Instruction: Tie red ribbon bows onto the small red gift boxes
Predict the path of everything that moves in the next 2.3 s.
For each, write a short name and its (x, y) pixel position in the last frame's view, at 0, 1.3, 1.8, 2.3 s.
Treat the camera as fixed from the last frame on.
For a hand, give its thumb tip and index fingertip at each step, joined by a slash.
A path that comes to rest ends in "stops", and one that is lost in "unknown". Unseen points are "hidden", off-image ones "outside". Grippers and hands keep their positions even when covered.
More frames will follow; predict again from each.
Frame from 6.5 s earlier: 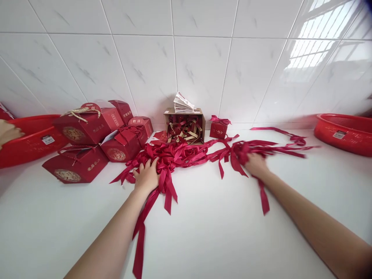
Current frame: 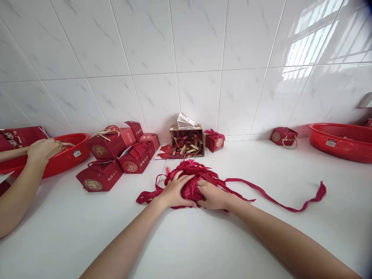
bundle of red ribbons: (189, 184) (191, 188) (208, 174) (204, 164)
left hand: (195, 208)/(195, 176) (195, 184)/(198, 172) unknown
right hand: (197, 205)/(192, 198) (190, 202)/(188, 194) (220, 157)/(220, 162) (238, 155)/(238, 154)

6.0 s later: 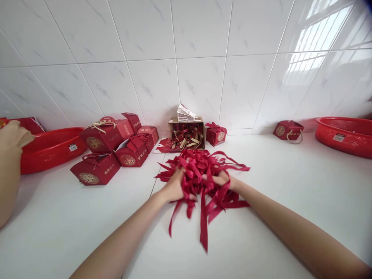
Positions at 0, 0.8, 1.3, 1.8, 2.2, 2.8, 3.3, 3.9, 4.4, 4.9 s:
bundle of red ribbons: (201, 178) (200, 168) (201, 163) (196, 171) (197, 167) (199, 162) (197, 170) (202, 161) (195, 179) (200, 165)
left hand: (193, 190)/(193, 169) (161, 177)/(163, 172) (150, 172)/(153, 168) unknown
right hand: (200, 185)/(203, 178) (231, 162)/(230, 160) (244, 150)/(242, 150) (191, 189)/(193, 186) (230, 161)/(229, 162) (259, 156)/(258, 154) (193, 181)/(193, 179) (244, 158)/(244, 158) (198, 201)/(199, 203) (231, 161)/(227, 157)

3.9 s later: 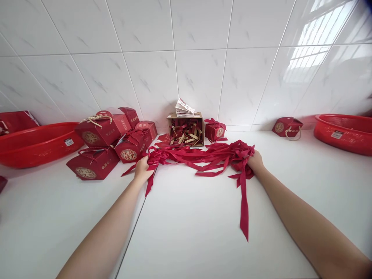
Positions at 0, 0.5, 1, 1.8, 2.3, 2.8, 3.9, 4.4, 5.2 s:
bundle of red ribbons: (201, 157) (193, 175) (198, 161) (189, 174) (174, 158) (191, 184) hidden hidden (152, 135)
left hand: (157, 163)/(155, 159) (198, 200)/(204, 180) (169, 172)/(168, 166) (194, 184)/(198, 174) (158, 165)/(157, 165) (207, 201)/(205, 199) unknown
right hand: (243, 154)/(243, 154) (195, 196)/(197, 198) (230, 157)/(226, 153) unknown

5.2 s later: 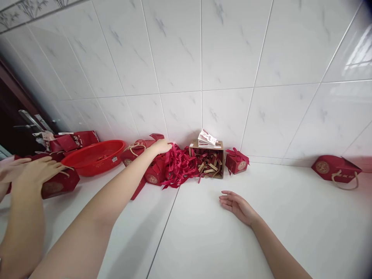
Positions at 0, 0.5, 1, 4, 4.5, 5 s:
single red ribbon: hidden (180, 224) (196, 262) (218, 232) (207, 255) outside
left hand: (175, 146)/(172, 148) (192, 239)/(193, 248) outside unknown
right hand: (227, 195)/(223, 193) (197, 220)/(184, 238) (235, 210)/(237, 212) (216, 208)/(215, 215) (204, 247)/(201, 248) outside

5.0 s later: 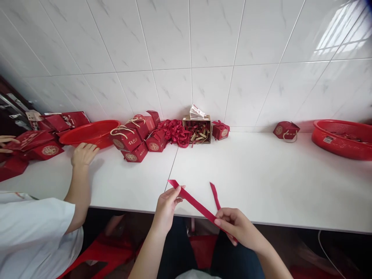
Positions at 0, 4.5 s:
single red ribbon: (198, 205) (194, 178)
red gift box with rope handle: (126, 139) (151, 138)
left hand: (181, 187)/(185, 189) (153, 139)/(141, 132)
right hand: (214, 220)/(218, 229) (202, 152)/(201, 155)

